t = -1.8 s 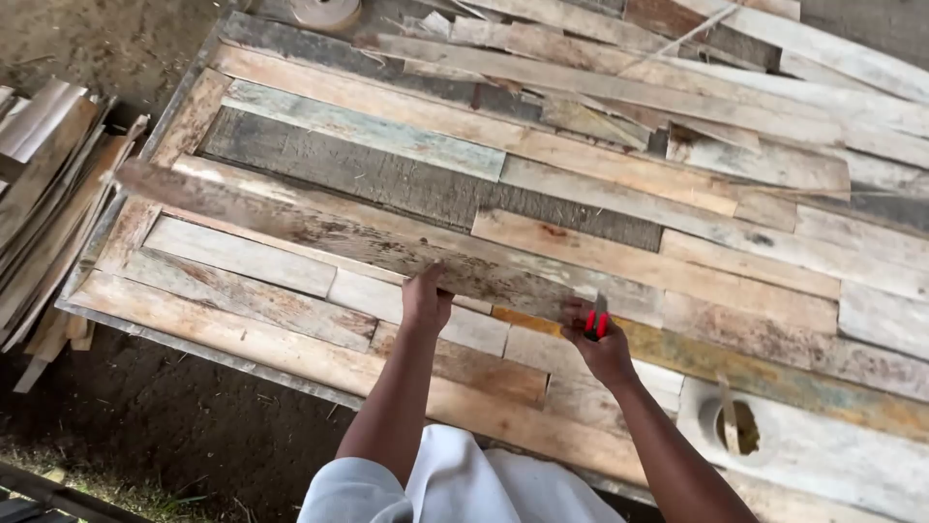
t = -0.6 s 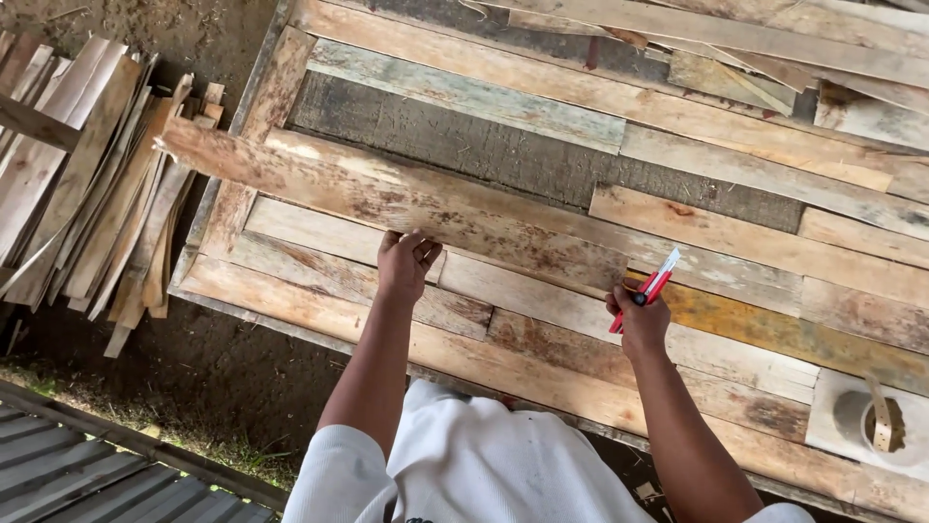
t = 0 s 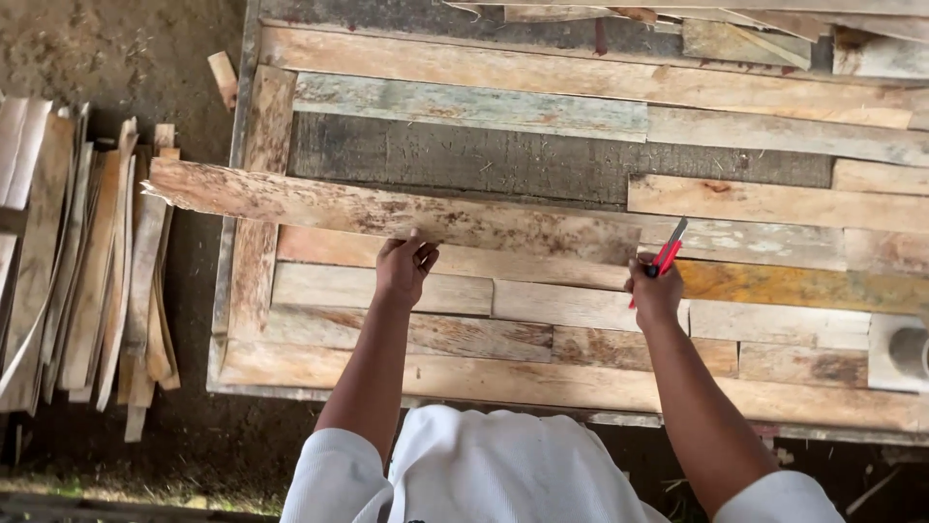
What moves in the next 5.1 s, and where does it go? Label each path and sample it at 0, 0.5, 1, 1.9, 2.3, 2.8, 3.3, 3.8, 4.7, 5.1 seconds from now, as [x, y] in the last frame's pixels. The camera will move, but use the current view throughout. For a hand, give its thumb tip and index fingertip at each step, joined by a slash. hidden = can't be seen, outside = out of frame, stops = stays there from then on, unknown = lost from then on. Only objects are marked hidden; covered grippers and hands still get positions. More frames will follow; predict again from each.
long brown-speckled wood veneer strip: [398, 216] [400, 168] [406, 174] stops
red utility knife: [660, 261] [657, 210] [645, 206] [663, 209] [659, 209] [659, 211] [659, 210] [664, 194] [647, 188] [609, 191]
left hand: [418, 229]/[414, 234] [426, 182]/[421, 191] [431, 179]/[427, 191] [474, 189]/[471, 143] [471, 188]/[471, 143] [466, 193]/[469, 150] [470, 195]/[472, 147] [470, 196]/[473, 150] [472, 192]/[475, 148] [476, 190]/[473, 149]
right hand: [632, 259]/[640, 256] [630, 216]/[640, 207] [624, 215]/[631, 208] [634, 217]/[638, 209] [629, 217]/[635, 208] [629, 218]/[637, 210] [629, 218]/[640, 209] [645, 204]/[668, 187] [636, 201]/[647, 174] [600, 201]/[612, 178]

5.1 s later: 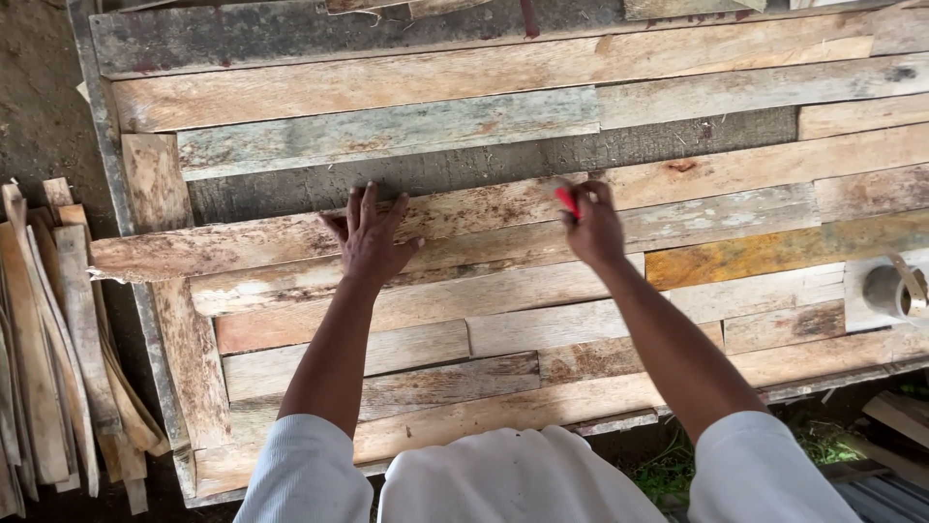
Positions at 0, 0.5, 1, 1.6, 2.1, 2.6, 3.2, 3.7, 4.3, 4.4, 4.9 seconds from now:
long brown-speckled wood veneer strip: [343, 232] [343, 228] [365, 215] [365, 215] [365, 215] [366, 221] stops
red utility knife: [568, 202] [538, 214] [528, 249] [440, 314] [287, 324] [187, 272] [179, 255] [175, 251] [164, 261] [160, 269] [161, 292]
left hand: [422, 239]/[407, 192] [410, 241]/[397, 197] [380, 329]/[363, 302] [267, 406]/[251, 391] [133, 331]/[100, 299] [151, 256]/[150, 224] [143, 256]/[153, 218] [150, 252]/[152, 216] [158, 244]/[159, 215] stops
right hand: [560, 214]/[568, 187] [538, 225]/[544, 201] [511, 269]/[530, 245] [430, 328]/[434, 314] [274, 337]/[287, 330] [175, 286]/[197, 281] [170, 270]/[183, 260] [155, 271]/[181, 267] [145, 286]/[174, 278] [138, 293]/[168, 288] [140, 314]/[167, 314]

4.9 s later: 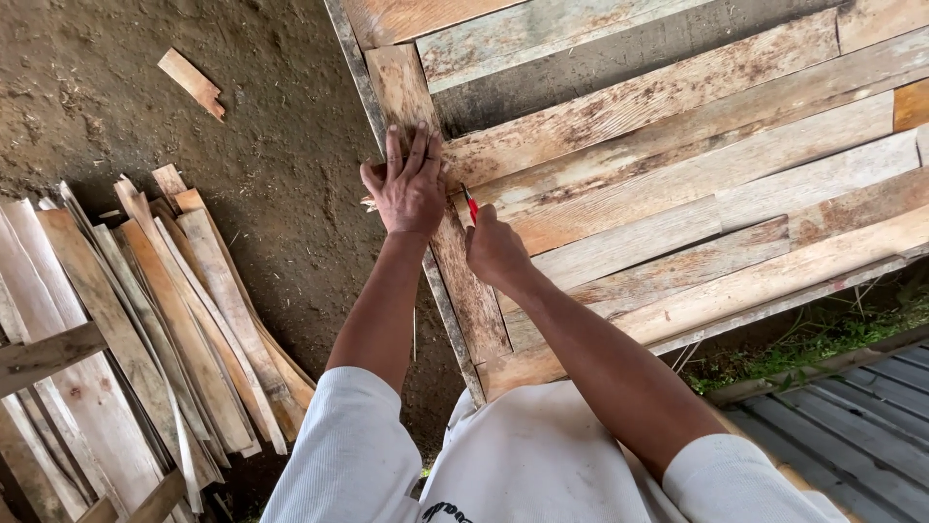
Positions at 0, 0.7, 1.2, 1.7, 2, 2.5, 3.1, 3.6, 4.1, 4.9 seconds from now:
long brown-speckled wood veneer strip: [604, 115] [602, 117] [603, 113] [603, 111] [656, 88] [729, 46] [721, 39] [732, 40] stops
red utility knife: [473, 211] [476, 220] [478, 221] [519, 229] [611, 167] [726, 85] [663, 79] [603, 91] stops
left hand: [443, 165]/[437, 133] [442, 205]/[435, 138] [446, 205]/[434, 140] [448, 205]/[439, 139] [456, 206]/[451, 135] [564, 136]/[568, 63] [584, 99]/[577, 56] [586, 102]/[580, 57] [585, 103]/[581, 57] [595, 100]/[585, 55]
right hand: [465, 233]/[475, 233] [467, 243]/[474, 242] [470, 246]/[478, 242] [500, 242]/[513, 241] [583, 160]/[597, 156] [694, 83]/[712, 84] [652, 83]/[658, 79] [599, 101]/[606, 99] [599, 101]/[606, 97] [604, 100]/[613, 95]

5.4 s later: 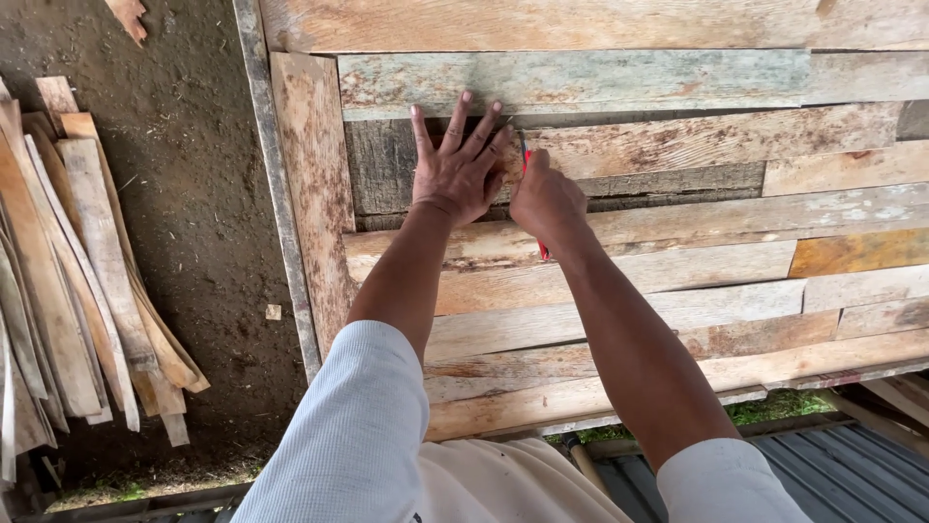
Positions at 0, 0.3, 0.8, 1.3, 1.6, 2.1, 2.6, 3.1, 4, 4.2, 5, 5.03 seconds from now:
red utility knife: [527, 166] [526, 175] [525, 203] [531, 218] [535, 167] [528, 156] [524, 157] [524, 178] [525, 221] [537, 188] [526, 158] [525, 158]
right hand: [517, 180]/[532, 173] [516, 197]/[532, 186] [517, 226]/[530, 221] [524, 227]/[534, 227] [528, 179]/[542, 175] [517, 173]/[532, 168] [512, 183]/[530, 167] [514, 200]/[528, 192] [520, 230]/[528, 229] [532, 201]/[539, 203] [521, 172]/[530, 168] [520, 172]/[530, 168]

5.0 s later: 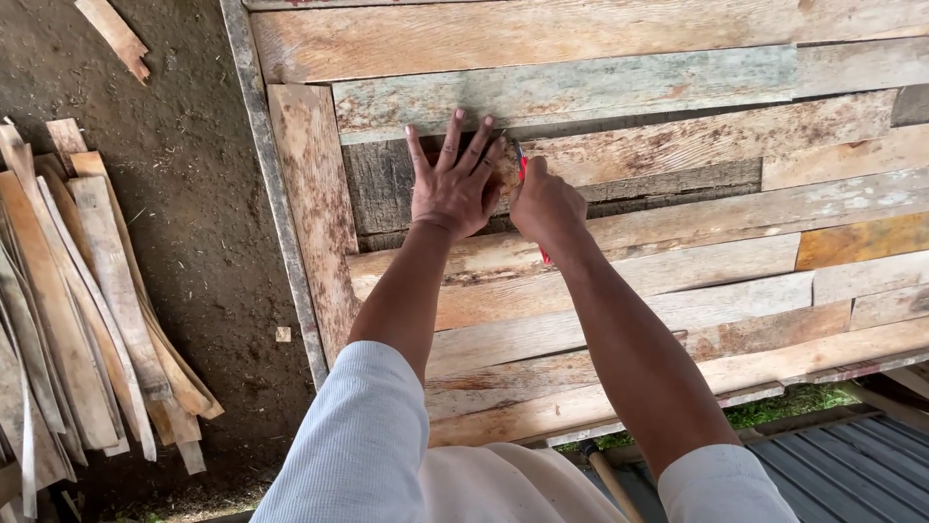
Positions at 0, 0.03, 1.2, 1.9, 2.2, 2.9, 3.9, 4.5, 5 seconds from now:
red utility knife: [523, 171] [522, 172] [523, 212] [538, 194] [525, 171] [524, 173] [525, 227] [531, 179] [521, 168]
right hand: [518, 186]/[527, 181] [518, 186]/[527, 181] [516, 236]/[528, 226] [531, 207]/[540, 208] [518, 182]/[529, 182] [514, 195]/[527, 187] [516, 246]/[528, 241] [524, 194]/[534, 192] [516, 185]/[527, 180]

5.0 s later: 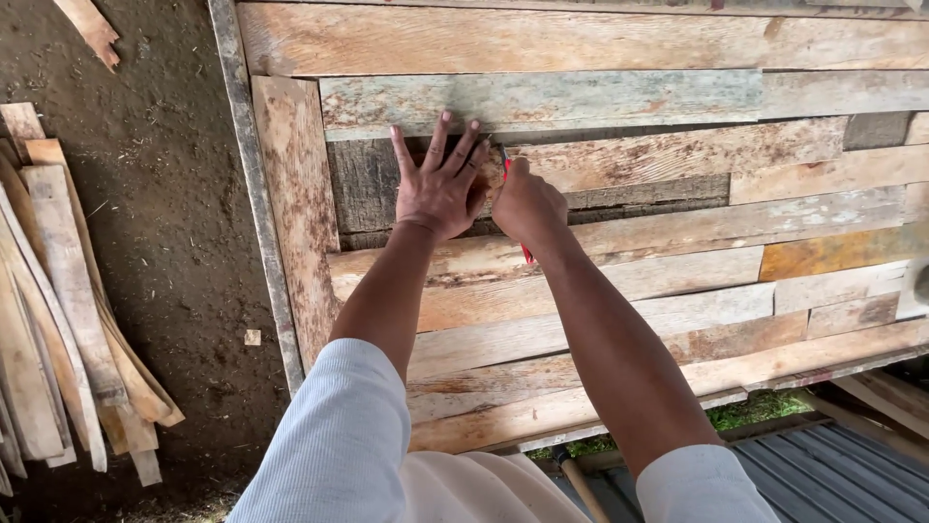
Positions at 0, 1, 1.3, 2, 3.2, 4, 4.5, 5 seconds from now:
red utility knife: [507, 170] [503, 201] [507, 218] [519, 183] [508, 169] [506, 183] [507, 212] [509, 226]
right hand: [501, 186]/[511, 182] [493, 227]/[506, 214] [494, 244]/[513, 231] [510, 194]/[521, 195] [498, 189]/[514, 183] [495, 206]/[509, 196] [494, 234]/[509, 222] [504, 246]/[514, 241]

